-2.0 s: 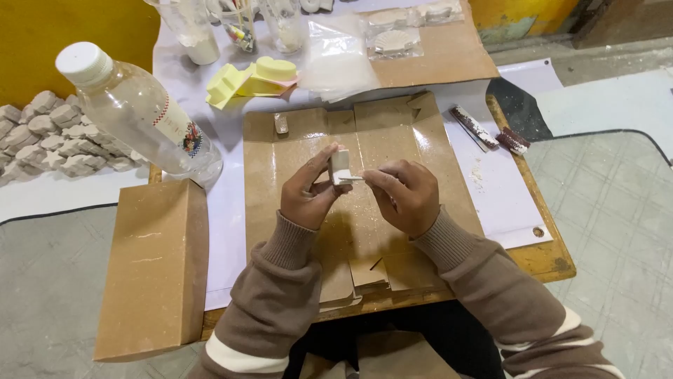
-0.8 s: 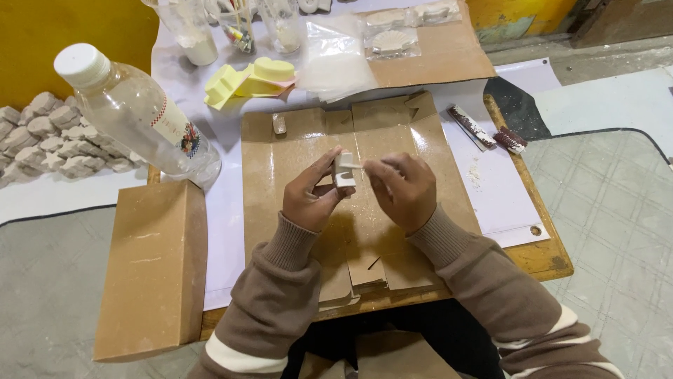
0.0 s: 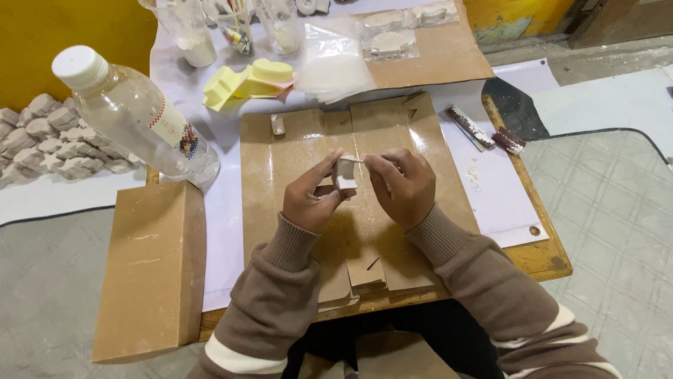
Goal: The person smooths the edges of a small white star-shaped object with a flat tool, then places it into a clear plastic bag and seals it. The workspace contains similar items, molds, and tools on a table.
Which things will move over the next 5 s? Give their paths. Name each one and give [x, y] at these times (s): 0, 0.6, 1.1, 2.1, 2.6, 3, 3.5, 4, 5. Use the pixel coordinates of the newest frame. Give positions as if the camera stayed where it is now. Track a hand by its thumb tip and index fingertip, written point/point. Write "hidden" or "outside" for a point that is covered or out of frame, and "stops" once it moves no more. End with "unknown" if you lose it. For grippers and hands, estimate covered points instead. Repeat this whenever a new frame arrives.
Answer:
small white plaster star: [346, 174] [338, 168] [334, 165] [338, 175] [336, 173] [330, 171] [333, 174] [334, 171] [343, 177]
flat wooden craft stick: [359, 160] [352, 169] [353, 178] [347, 164] [345, 166] [343, 177] [346, 177] [345, 169] [360, 158]
left hand: [352, 191]/[336, 151] [347, 187]/[328, 148] [345, 184]/[323, 143] [357, 195]/[338, 160] [354, 191]/[334, 157] [349, 186]/[329, 155] [352, 189]/[333, 155] [353, 192]/[334, 153] [351, 192]/[342, 158]
right hand: [372, 163]/[367, 158] [365, 170]/[358, 167] [368, 178]/[360, 174] [364, 168]/[356, 163] [362, 171]/[354, 166] [359, 179]/[351, 175] [363, 178]/[354, 175] [360, 173]/[353, 169] [378, 160]/[367, 154]

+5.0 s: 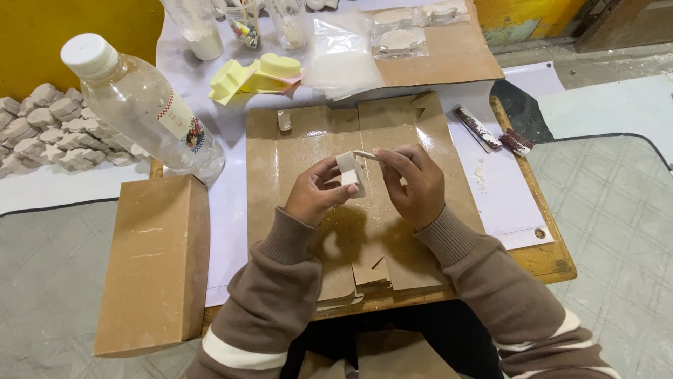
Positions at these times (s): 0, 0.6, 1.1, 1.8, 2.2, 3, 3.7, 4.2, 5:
flat wooden craft stick: [369, 156] [357, 163] [354, 165] [356, 167] [366, 160] [358, 157] [357, 163] [352, 166] [351, 179]
left hand: [359, 189]/[349, 155] [362, 189]/[348, 156] [358, 186]/[339, 150] [357, 186]/[338, 150] [357, 181]/[341, 149] [368, 203]/[358, 162] [365, 202]/[355, 166] [364, 200]/[352, 161] [354, 192]/[342, 153]
right hand: [386, 158]/[377, 152] [376, 165]/[364, 159] [371, 169]/[363, 164] [372, 169]/[361, 165] [383, 164]/[373, 158] [378, 163]/[368, 156] [374, 169]/[365, 163] [374, 171]/[361, 164] [366, 180]/[358, 177]

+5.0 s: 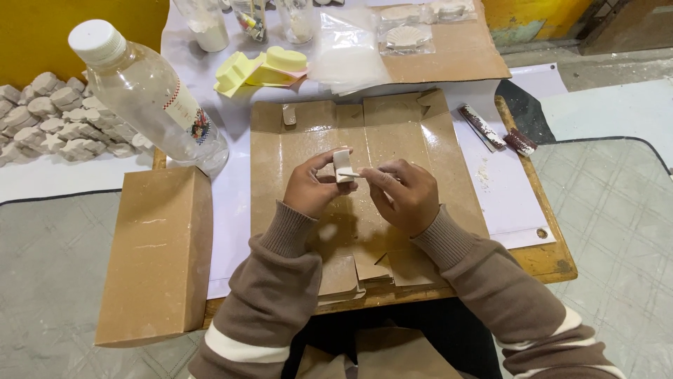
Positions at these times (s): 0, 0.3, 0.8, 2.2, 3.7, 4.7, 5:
flat wooden craft stick: [356, 175] [357, 175] [364, 174] [360, 160] [359, 168] [368, 150] [358, 157]
right hand: [372, 176]/[364, 172] [374, 176]/[364, 172] [381, 174]/[370, 171] [381, 163]/[369, 158] [383, 171]/[369, 164] [386, 155]/[377, 148] [380, 160]/[365, 155]

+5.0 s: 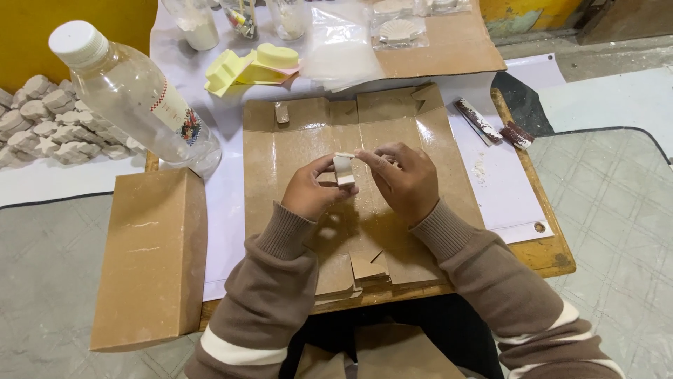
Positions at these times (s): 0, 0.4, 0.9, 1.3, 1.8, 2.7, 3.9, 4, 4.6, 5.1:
small white plaster star: [344, 172] [338, 167] [316, 148] [331, 155] [350, 168] [342, 159] [340, 162] [338, 161] [332, 169] [331, 172]
flat wooden craft stick: [351, 155] [345, 162] [379, 137] [401, 136] [410, 132] stops
left hand: [360, 197]/[347, 155] [354, 190]/[340, 149] [336, 166]/[315, 131] [324, 166]/[330, 138] [343, 174]/[350, 153] [327, 155]/[341, 151] [317, 157]/[328, 140] [314, 156]/[327, 141] [319, 151]/[330, 152] [318, 151]/[337, 159]
right hand: [374, 158]/[359, 152] [371, 166]/[355, 160] [397, 145]/[385, 140] [411, 135]/[411, 117] [392, 179]/[383, 115] [375, 182]/[354, 143] [362, 220]/[337, 175] [353, 219]/[336, 163] [367, 206]/[348, 174] [367, 191]/[350, 162]

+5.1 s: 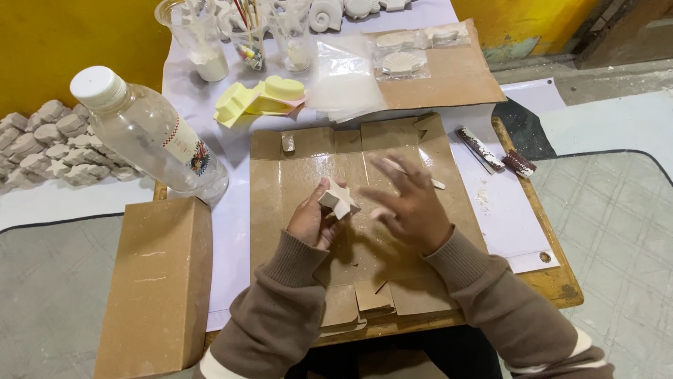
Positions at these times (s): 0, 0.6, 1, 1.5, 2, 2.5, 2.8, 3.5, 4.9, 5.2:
small white plaster star: [336, 199] [353, 217] [354, 210] [353, 201] [351, 202] [345, 200] [345, 201] [356, 204] [357, 204] [363, 207]
left hand: [324, 179]/[342, 186] [354, 189]/[363, 208] [338, 189]/[357, 186] [370, 227]/[357, 179] [372, 223]/[358, 185] [362, 213]/[348, 180] [363, 214]/[349, 180] [372, 223]/[350, 167] [370, 217]/[352, 179] [374, 222]/[356, 180]
right hand: [373, 221]/[355, 190] [370, 228]/[349, 190] [375, 238]/[347, 211] [392, 200]/[395, 197] [389, 215]/[371, 165] [376, 247]/[346, 215] [372, 247]/[348, 218] [375, 233]/[358, 188] [408, 245]/[362, 214] [423, 218]/[383, 204]

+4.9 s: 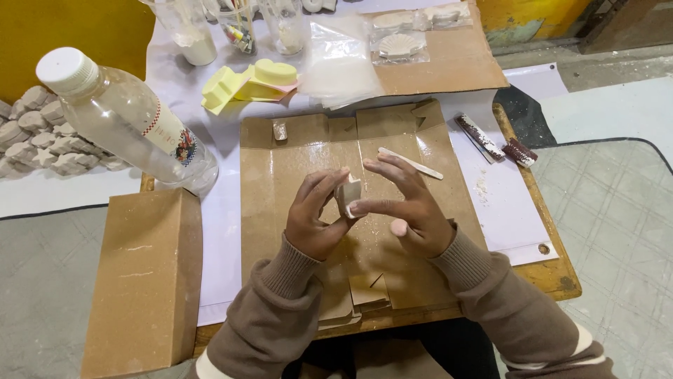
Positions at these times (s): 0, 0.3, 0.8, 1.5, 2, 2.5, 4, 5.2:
left hand: [363, 209]/[343, 170] [367, 214]/[347, 171] [365, 219]/[334, 160] [369, 223]/[345, 164] [369, 215]/[350, 166] [368, 214]/[346, 164] [338, 196]/[352, 172] [346, 204]/[356, 171]
right hand: [401, 240]/[354, 206] [416, 211]/[376, 196] [384, 235]/[356, 187] [390, 206]/[383, 195] [385, 222]/[368, 199] [382, 197]/[402, 190] [387, 240]/[354, 198] [382, 197]/[399, 195]

